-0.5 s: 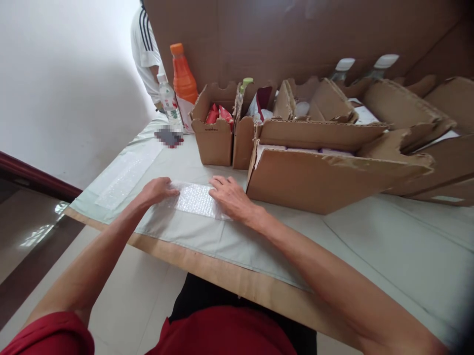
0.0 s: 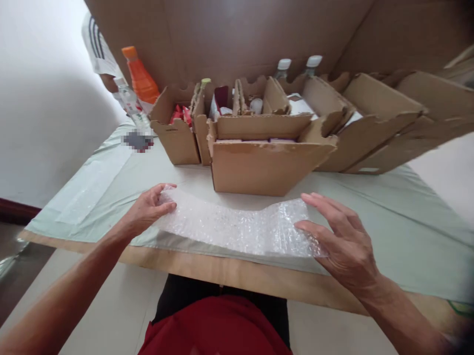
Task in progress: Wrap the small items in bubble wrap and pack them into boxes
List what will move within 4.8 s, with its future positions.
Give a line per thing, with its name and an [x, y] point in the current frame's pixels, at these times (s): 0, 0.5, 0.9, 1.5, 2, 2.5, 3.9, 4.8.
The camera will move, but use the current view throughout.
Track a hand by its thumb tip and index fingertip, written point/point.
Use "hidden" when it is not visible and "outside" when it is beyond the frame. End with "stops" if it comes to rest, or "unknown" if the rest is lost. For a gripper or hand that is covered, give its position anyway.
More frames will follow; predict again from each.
long folded bubble wrap strip: [238, 227] [260, 222] [248, 221] [246, 223] [258, 223] [214, 215] [223, 213] [224, 217]
left hand: [177, 204]/[177, 188] [201, 208]/[201, 195] [219, 226]/[226, 209] [232, 234]/[238, 213] [277, 261]/[278, 239] [217, 217]/[212, 194] [218, 222]/[222, 213] [215, 224]/[221, 215]
right hand: [309, 224]/[295, 228] [332, 224]/[317, 215] [251, 235]/[248, 211] [303, 222]/[302, 212] [308, 222]/[311, 206] [241, 207]/[236, 196] [234, 227]/[228, 212] [244, 213]/[248, 200]

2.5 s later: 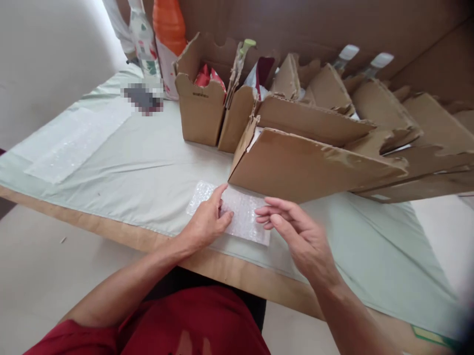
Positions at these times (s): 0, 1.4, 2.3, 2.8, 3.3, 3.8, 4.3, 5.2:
long folded bubble wrap strip: [233, 212] [236, 209] [236, 213] [238, 213] [239, 213] [241, 219] [244, 223] [344, 128]
left hand: [230, 212]/[226, 184] [228, 216]/[233, 207] [224, 219]/[232, 209] [212, 198]/[212, 181] [203, 198]/[198, 199] [209, 210]/[206, 193] [218, 214]/[220, 209] [314, 100]/[276, 117]
right hand: [271, 212]/[264, 197] [245, 226]/[240, 208] [259, 214]/[264, 200] [264, 216]/[271, 198] [268, 217]/[276, 199] [273, 233]/[276, 205] [274, 238]/[266, 225] unknown

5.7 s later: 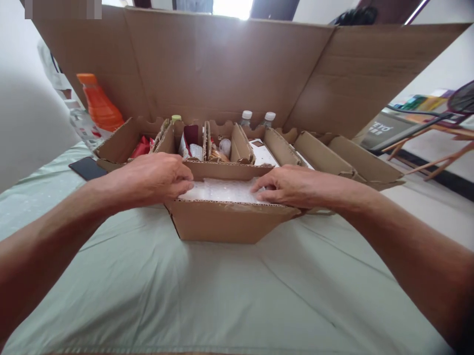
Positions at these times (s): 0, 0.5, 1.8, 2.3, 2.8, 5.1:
cardboard box of tissue packs: [226, 203] [226, 203] [239, 260] [0, 247] [58, 186] hidden
long folded bubble wrap strip: [224, 190] [226, 190] [227, 258] outside [54, 173] hidden
right hand: [266, 195]/[256, 199] [274, 179]/[268, 188] [290, 302]/[301, 242] [88, 201]/[100, 178] [117, 231]/[107, 232] [319, 166]/[319, 164]

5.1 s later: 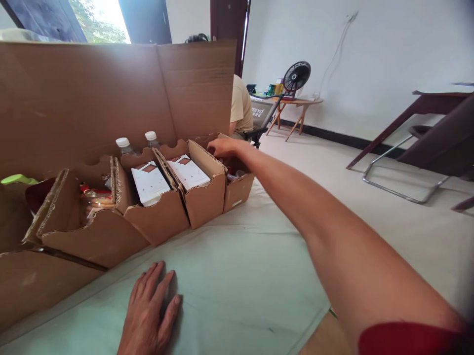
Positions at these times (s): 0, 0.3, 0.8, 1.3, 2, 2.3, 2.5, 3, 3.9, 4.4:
left hand: [173, 295]/[173, 273] [173, 292]/[173, 272] [172, 291]/[173, 271] [169, 290]/[170, 271] [66, 342]/[56, 307] [99, 350]/[80, 306] outside/[70, 307] outside/[74, 308] outside/[83, 309] outside/[84, 308]

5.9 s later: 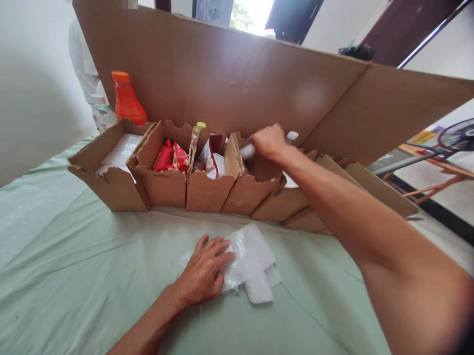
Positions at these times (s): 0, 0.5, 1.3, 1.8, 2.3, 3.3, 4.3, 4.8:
long folded bubble wrap strip: [122, 152] [122, 152] [122, 152] [122, 152] [122, 152] [122, 152] [168, 215] [201, 259]
narrow bubble wrap roll: [258, 282] [258, 282] [258, 282] [258, 282] [258, 282] [258, 282] [258, 282] [264, 295]
short folded bubble wrap: [218, 164] [218, 164] [236, 113] [231, 273] [232, 273] hidden hidden hidden
small folded bubble wrap: hidden hidden hidden hidden hidden [203, 274] [204, 273] [229, 293]
left hand: [215, 270]/[236, 254] [216, 253]/[224, 237] [212, 247]/[213, 223] [223, 257]/[227, 252] [225, 258]/[227, 250] [172, 220]/[180, 209] unknown

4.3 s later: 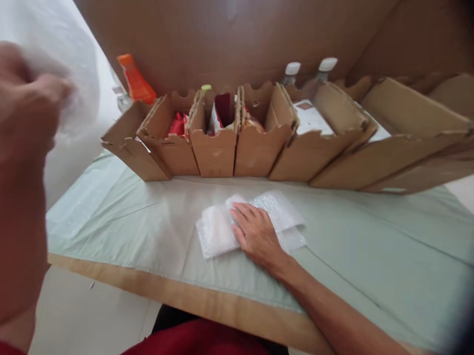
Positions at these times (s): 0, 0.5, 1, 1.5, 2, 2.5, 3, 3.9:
long folded bubble wrap strip: [176, 177] [205, 212] [231, 220] [89, 211] [81, 185] [66, 170] [89, 178] hidden
narrow bubble wrap roll: [290, 238] [273, 244] hidden hidden hidden hidden hidden hidden
small folded bubble wrap: [217, 230] [233, 240] hidden hidden hidden hidden hidden hidden
cardboard box with white sticker: [437, 133] [437, 133] [437, 133] [437, 133] [437, 133] [437, 133] [437, 133] outside
right hand: [237, 225]/[228, 214] [276, 219]/[268, 203] [243, 238]/[245, 213] [125, 220]/[116, 199] [114, 184]/[112, 173] [119, 198]/[117, 189] [196, 246]/[190, 241] outside

